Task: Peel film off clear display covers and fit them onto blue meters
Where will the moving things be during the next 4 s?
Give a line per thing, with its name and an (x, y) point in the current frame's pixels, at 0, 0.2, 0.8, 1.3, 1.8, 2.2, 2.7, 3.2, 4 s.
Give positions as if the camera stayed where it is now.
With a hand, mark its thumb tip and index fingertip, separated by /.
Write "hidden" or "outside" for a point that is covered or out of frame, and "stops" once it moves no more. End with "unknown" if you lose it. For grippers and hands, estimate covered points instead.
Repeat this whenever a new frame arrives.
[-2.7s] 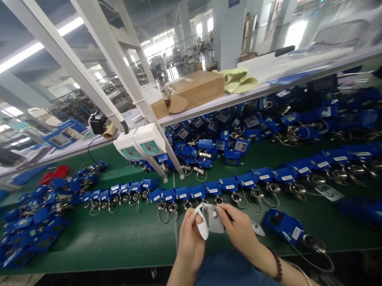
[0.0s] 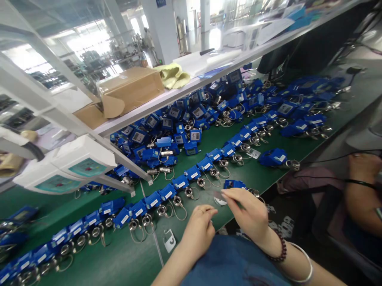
clear display cover: (216, 193) (222, 203) (259, 195) (261, 157) (232, 170) (202, 160) (175, 234) (172, 248) (173, 247)
blue meter: (235, 186) (235, 186) (235, 186) (236, 188) (242, 200) (210, 201) (175, 225) (174, 239) (176, 236)
left hand: (207, 220)/(217, 214) (219, 210)/(224, 211) (245, 190)/(248, 195) (232, 185)/(239, 197) (238, 190)/(235, 183) (211, 222)/(188, 189) (173, 252)/(138, 224) (172, 270)/(131, 243) (175, 264)/(156, 256)
right hand: (227, 198)/(221, 196) (242, 215)/(229, 209) (272, 196)/(267, 189) (270, 169)/(264, 164) (241, 181)/(236, 173) (210, 182)/(206, 171) (185, 225)/(183, 203) (181, 244)/(181, 232) (185, 230)/(174, 218)

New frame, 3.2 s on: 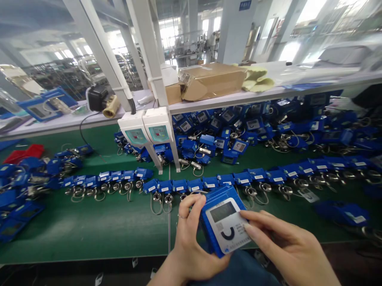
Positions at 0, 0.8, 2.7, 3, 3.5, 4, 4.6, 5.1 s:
clear display cover: (308, 195) (308, 195) (308, 195) (308, 195) (302, 188) (278, 211) (278, 211) (278, 207)
left hand: (223, 243)/(204, 200) (225, 241)/(219, 223) unknown
right hand: (245, 227)/(238, 218) (249, 218)/(235, 203) unknown

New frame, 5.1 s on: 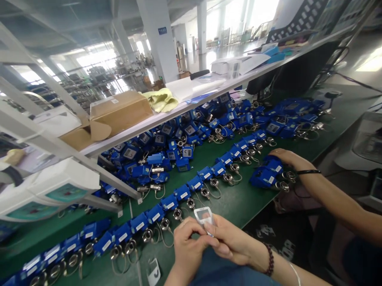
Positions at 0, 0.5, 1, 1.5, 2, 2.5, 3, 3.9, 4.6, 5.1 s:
clear display cover: (205, 220) (209, 222) (210, 218) (206, 215) (229, 202) (269, 202) (295, 187) (178, 193) (175, 268) (180, 270)
blue meter: (263, 179) (263, 179) (263, 179) (263, 179) (263, 179) (263, 179) (260, 182) (187, 249) (173, 261) (179, 259)
left hand: (214, 231)/(206, 241) (215, 237)/(209, 243) (200, 233)/(206, 240) (206, 234)/(211, 241) (224, 232)/(228, 232) (263, 200)/(256, 200) (258, 177)/(263, 181) (181, 277)/(162, 229) outside/(134, 257) outside/(151, 274)
right hand: (204, 223)/(202, 230) (206, 229)/(207, 233) (211, 225)/(214, 212) (213, 210)/(211, 219) (237, 204)/(233, 204) (277, 196)/(275, 198) (309, 186)/(305, 190) (185, 219)/(187, 199) (177, 256)/(178, 234) (183, 252)/(184, 235)

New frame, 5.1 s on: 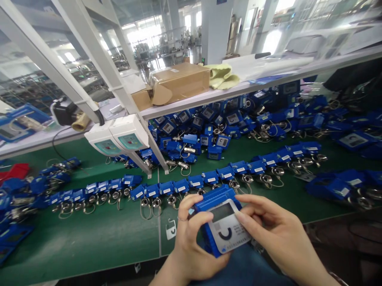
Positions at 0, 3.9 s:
left hand: (220, 242)/(209, 216) (292, 179)/(297, 181)
right hand: (237, 214)/(233, 202) (299, 183)/(293, 175)

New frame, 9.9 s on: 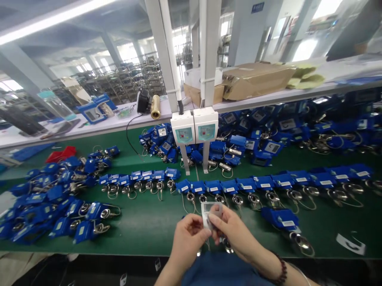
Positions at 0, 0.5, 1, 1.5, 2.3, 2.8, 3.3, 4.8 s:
clear display cover: (212, 216) (218, 222) (225, 228) (213, 228) (193, 236) (212, 220) (204, 201) (225, 267)
blue meter: hidden hidden (189, 226) (189, 226) (189, 226) (191, 227) (190, 236) (215, 263)

